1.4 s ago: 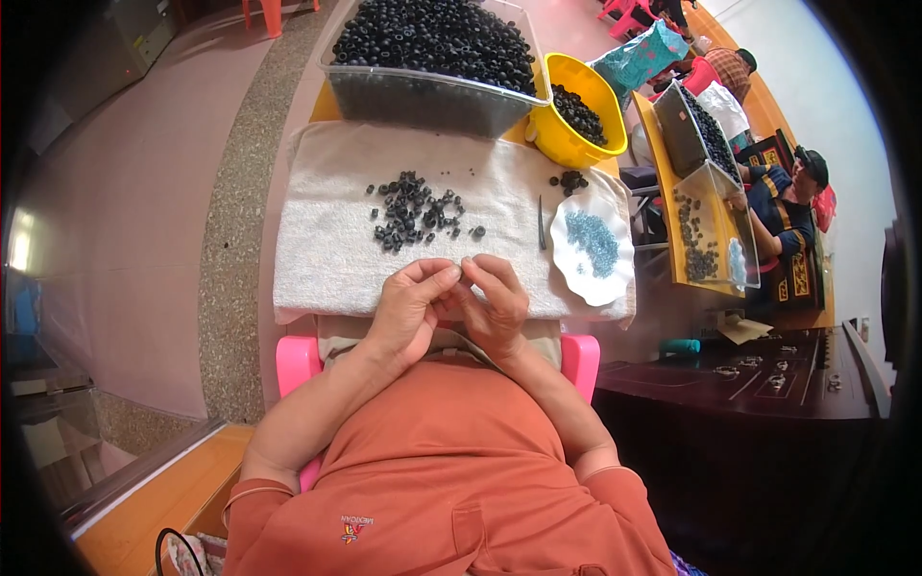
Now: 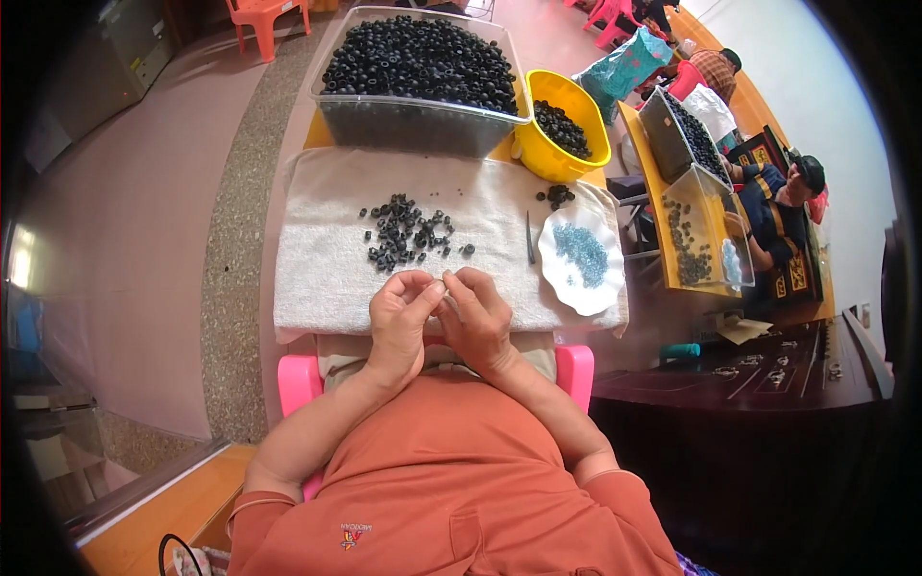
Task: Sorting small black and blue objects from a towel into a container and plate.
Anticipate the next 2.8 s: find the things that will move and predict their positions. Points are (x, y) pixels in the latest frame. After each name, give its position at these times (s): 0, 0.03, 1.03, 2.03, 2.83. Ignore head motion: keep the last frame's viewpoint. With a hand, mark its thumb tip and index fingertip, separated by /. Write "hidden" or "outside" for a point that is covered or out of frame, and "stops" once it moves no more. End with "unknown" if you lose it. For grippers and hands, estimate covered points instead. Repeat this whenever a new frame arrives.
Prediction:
left hand: (435, 287)/(429, 278) (435, 287)/(429, 278) (446, 288)/(456, 294) (446, 285)/(455, 295) (447, 285)/(457, 285)

